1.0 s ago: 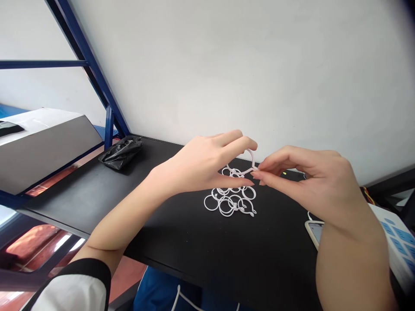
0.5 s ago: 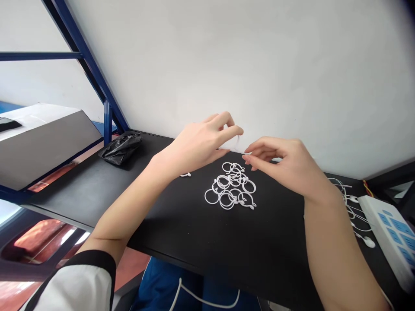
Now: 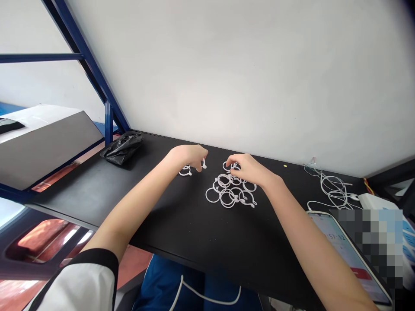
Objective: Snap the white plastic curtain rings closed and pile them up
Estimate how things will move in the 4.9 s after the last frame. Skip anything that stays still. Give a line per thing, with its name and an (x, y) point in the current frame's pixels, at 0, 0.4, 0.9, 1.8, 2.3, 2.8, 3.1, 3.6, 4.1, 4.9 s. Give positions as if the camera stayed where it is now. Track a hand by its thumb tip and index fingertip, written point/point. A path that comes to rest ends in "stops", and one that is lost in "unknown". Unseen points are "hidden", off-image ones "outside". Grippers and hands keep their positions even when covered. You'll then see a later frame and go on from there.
white plastic curtain ring: (200, 162) (200, 169) (199, 171) hidden hidden hidden hidden (199, 172) stops
white plastic curtain ring: hidden (228, 175) (227, 175) (236, 159) (240, 150) (251, 144) (253, 144) (250, 143) (241, 149) (237, 151)
left hand: (200, 170)/(204, 161) (202, 176)/(204, 166) (202, 176)/(205, 168) (241, 171)/(225, 166) (238, 166)/(229, 165) (249, 160)/(241, 167) (248, 156)/(241, 166) (242, 153)/(240, 160) (237, 157)/(234, 163) (245, 169)/(244, 139)
right hand: (234, 170)/(228, 168) (227, 179)/(224, 180) (228, 178)/(224, 179) (235, 158)/(236, 161) (239, 147)/(245, 161) (241, 141)/(246, 156) (242, 140)/(246, 155) (239, 148)/(240, 150) (237, 161)/(236, 155) (247, 159)/(249, 161)

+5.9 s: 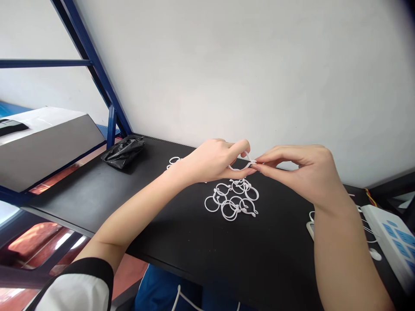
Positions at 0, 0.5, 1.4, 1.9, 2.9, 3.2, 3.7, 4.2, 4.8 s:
white plastic curtain ring: (239, 162) (239, 162) (238, 164) (238, 164) (237, 171) (241, 170) (245, 168) (244, 167) (217, 163)
left hand: (257, 172)/(243, 157) (255, 172)/(242, 159) (250, 169)/(241, 161) (251, 169)/(242, 161) (249, 177)/(241, 168) (250, 182)/(241, 167) (249, 177)/(248, 165) (246, 176)/(243, 163) (213, 167)/(216, 161)
right hand: (255, 165)/(257, 168) (257, 165)/(257, 170) (258, 167)/(260, 173) (258, 167)/(260, 173) (253, 175)/(253, 181) (258, 176)/(256, 178) (260, 178)/(263, 178) (255, 178)/(258, 179) (250, 177)/(246, 177)

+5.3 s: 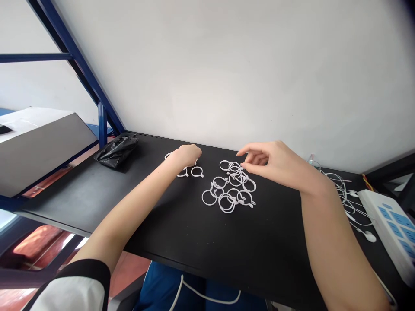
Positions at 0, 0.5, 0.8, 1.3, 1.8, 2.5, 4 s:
white plastic curtain ring: (224, 165) (224, 165) (224, 167) (229, 159) (229, 172) (231, 168) (233, 167)
left hand: (198, 166)/(196, 160) (199, 165)/(208, 161) (220, 171)/(222, 173) (227, 161)/(222, 165) (229, 177)/(233, 183) (236, 181)/(243, 160) (253, 175)/(244, 167)
right hand: (244, 165)/(237, 160) (244, 167)/(241, 160) (243, 162)/(239, 156) (243, 159)/(240, 149) (241, 174)/(244, 174) (244, 168)/(248, 168) (252, 170)/(252, 172)

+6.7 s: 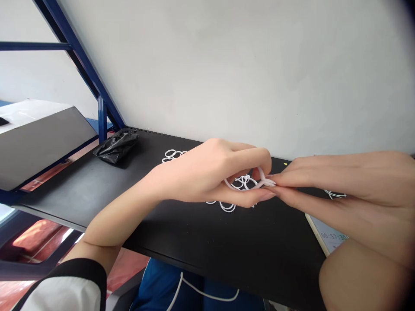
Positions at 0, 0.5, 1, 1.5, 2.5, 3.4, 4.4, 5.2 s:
white plastic curtain ring: (245, 180) (246, 187) (238, 170) (190, 154) (189, 158) hidden hidden hidden
white plastic curtain ring: hidden hidden hidden (236, 173) (237, 172) (241, 167) hidden hidden
left hand: (272, 196)/(257, 184) (275, 215)/(258, 204) (257, 188)/(247, 173) (197, 158)/(192, 157) (191, 167)/(194, 160) (210, 162)/(210, 153) (246, 160)/(237, 165) (251, 162)/(237, 165)
right hand: (279, 182)/(279, 193) (285, 200)/(283, 216) (270, 173)/(267, 182) (255, 159)/(251, 159) (237, 171)/(238, 170) (242, 163)/(242, 163) (243, 157)/(241, 156) (244, 162)/(239, 158)

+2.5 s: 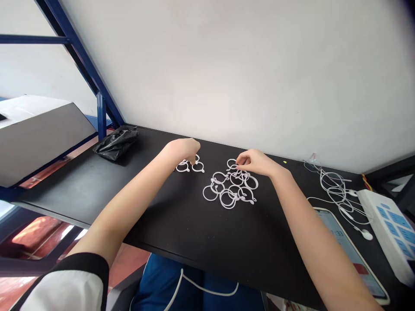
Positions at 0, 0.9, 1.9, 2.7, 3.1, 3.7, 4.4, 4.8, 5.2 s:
white plastic curtain ring: (237, 169) (241, 164) hidden hidden (245, 171) (243, 169) (244, 164) (240, 166) (240, 166)
left hand: (192, 164)/(194, 157) (210, 159)/(210, 151) (246, 157)/(237, 162) (252, 159)/(238, 161) (253, 158)/(237, 159) (256, 160)/(232, 163) (266, 177)/(230, 168) (255, 177)/(238, 162) (247, 173)/(237, 166)
right hand: (237, 168)/(238, 167) (242, 160)/(242, 161) (244, 154)/(242, 153) (245, 159)/(239, 155) (254, 150)/(253, 150) (257, 165)/(253, 161) (252, 170)/(257, 163) (246, 165)/(250, 161) (245, 168)/(251, 162)

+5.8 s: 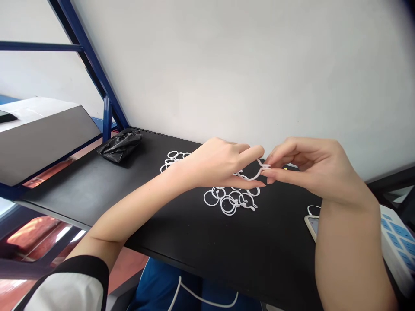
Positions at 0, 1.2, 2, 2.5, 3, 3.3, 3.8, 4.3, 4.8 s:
white plastic curtain ring: (250, 168) (248, 174) (248, 174) (247, 174) (241, 166) (215, 162) (191, 158) (188, 160) (188, 160)
left hand: (266, 187)/(249, 161) (259, 172)/(249, 170) (259, 171)/(250, 169) (257, 169)/(249, 168) (248, 166)/(236, 167) (225, 152)/(218, 156) (198, 158)/(192, 159) (192, 163)/(189, 158) (190, 165)/(193, 159)
right hand: (262, 174)/(271, 169) (269, 179)/(269, 180) (274, 172)/(283, 185) (271, 171)/(276, 183) (259, 170)/(258, 173) (256, 169)/(254, 169) (246, 168)/(247, 167) (244, 180)/(242, 170) (242, 176)/(242, 173)

